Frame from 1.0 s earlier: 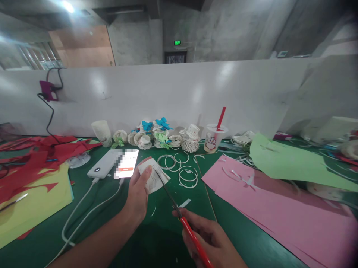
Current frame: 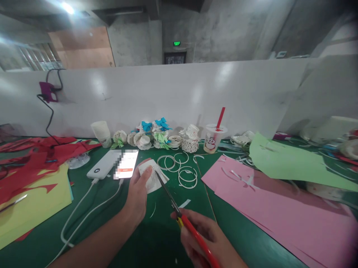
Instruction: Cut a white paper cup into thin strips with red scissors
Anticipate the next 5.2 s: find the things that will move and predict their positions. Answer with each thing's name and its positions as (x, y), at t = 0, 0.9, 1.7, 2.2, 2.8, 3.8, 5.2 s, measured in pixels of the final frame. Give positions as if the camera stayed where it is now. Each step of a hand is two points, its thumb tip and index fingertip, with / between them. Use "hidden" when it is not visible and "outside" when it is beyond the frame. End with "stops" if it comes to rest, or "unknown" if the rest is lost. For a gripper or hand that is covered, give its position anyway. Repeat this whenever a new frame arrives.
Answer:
right hand: (179, 223)/(169, 217) (178, 233)/(170, 217) (177, 228)/(170, 214) (175, 227)/(169, 213) (178, 228)/(173, 216) (177, 227)/(171, 215) (179, 235)/(172, 218)

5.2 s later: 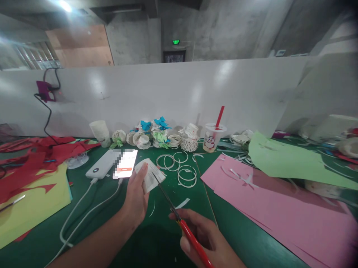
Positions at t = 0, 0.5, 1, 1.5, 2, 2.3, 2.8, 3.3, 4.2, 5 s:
right hand: (177, 234)/(171, 218) (175, 247)/(171, 224) (175, 243)/(171, 217) (175, 241)/(171, 219) (174, 231)/(167, 222) (176, 233)/(168, 220) (176, 228)/(169, 221) (177, 229)/(171, 215) (172, 243)/(169, 220) (172, 234)/(167, 230)

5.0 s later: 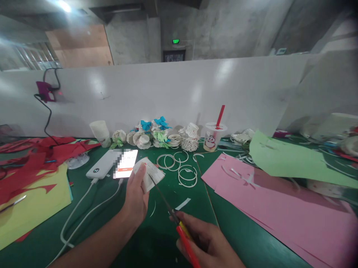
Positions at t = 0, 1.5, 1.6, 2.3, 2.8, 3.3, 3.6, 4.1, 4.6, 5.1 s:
right hand: (173, 235)/(167, 230) (177, 229)/(172, 214) (178, 229)/(172, 214) (174, 233)/(168, 222) (175, 230)/(168, 217) (174, 228)/(166, 220) (176, 234)/(166, 220) (176, 230)/(169, 222) stops

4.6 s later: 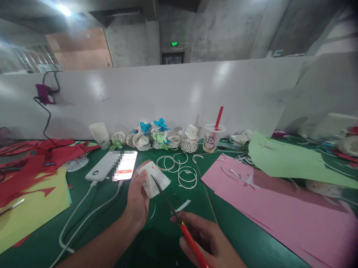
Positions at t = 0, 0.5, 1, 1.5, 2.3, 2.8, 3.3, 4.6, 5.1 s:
white paper cup: (154, 179) (147, 174) (145, 173) (149, 174) (145, 171) (147, 172) (149, 174) (151, 175) (155, 178)
left hand: (145, 170)/(149, 162) (140, 165)/(145, 160) (137, 164)/(143, 160) (140, 166)/(146, 158) (136, 163)/(141, 158) (139, 164)/(142, 160) (142, 166)/(145, 162) (145, 167)/(147, 163) (149, 171)/(148, 162)
right hand: (176, 232)/(168, 227) (175, 233)/(168, 224) (175, 234)/(169, 225) (178, 234)/(170, 224) (178, 241)/(170, 226) (175, 235)/(171, 212) (176, 227)/(170, 210) (175, 230)/(170, 215) (178, 228)/(173, 212)

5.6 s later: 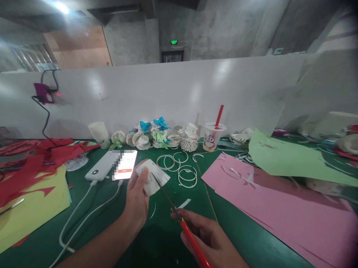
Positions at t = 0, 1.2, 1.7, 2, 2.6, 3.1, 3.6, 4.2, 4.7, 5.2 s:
right hand: (176, 228)/(168, 218) (177, 238)/(170, 224) (173, 245)/(170, 224) (173, 243)/(169, 224) (174, 238)/(166, 222) (174, 237)/(171, 223) (173, 231)/(166, 220) (173, 235)/(165, 224) (177, 230)/(171, 218) (176, 228)/(169, 222)

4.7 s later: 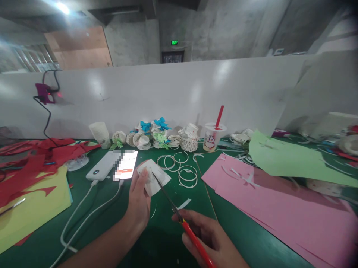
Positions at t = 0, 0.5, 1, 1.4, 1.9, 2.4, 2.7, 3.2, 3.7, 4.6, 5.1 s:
white paper cup: (154, 176) (155, 177) (153, 177) (145, 171) (148, 172) (149, 174) (147, 173) (144, 172) (148, 175) (154, 179) (154, 180)
left hand: (145, 171)/(148, 162) (147, 171)/(150, 163) (145, 169)/(149, 161) (137, 163)/(143, 158) (140, 165)/(144, 158) (140, 167)/(142, 155) (137, 165)/(142, 154) (133, 163)/(140, 153) (139, 166)/(143, 154) (146, 170)/(149, 164) (146, 170)/(150, 164)
right hand: (178, 230)/(172, 218) (177, 227)/(170, 222) (179, 231)/(171, 216) (177, 232)/(170, 222) (181, 231)/(170, 221) (189, 226)/(175, 216) (185, 225)/(173, 219) (180, 238)/(167, 230) (180, 234)/(168, 229) (184, 228)/(170, 222) (185, 229)/(170, 217)

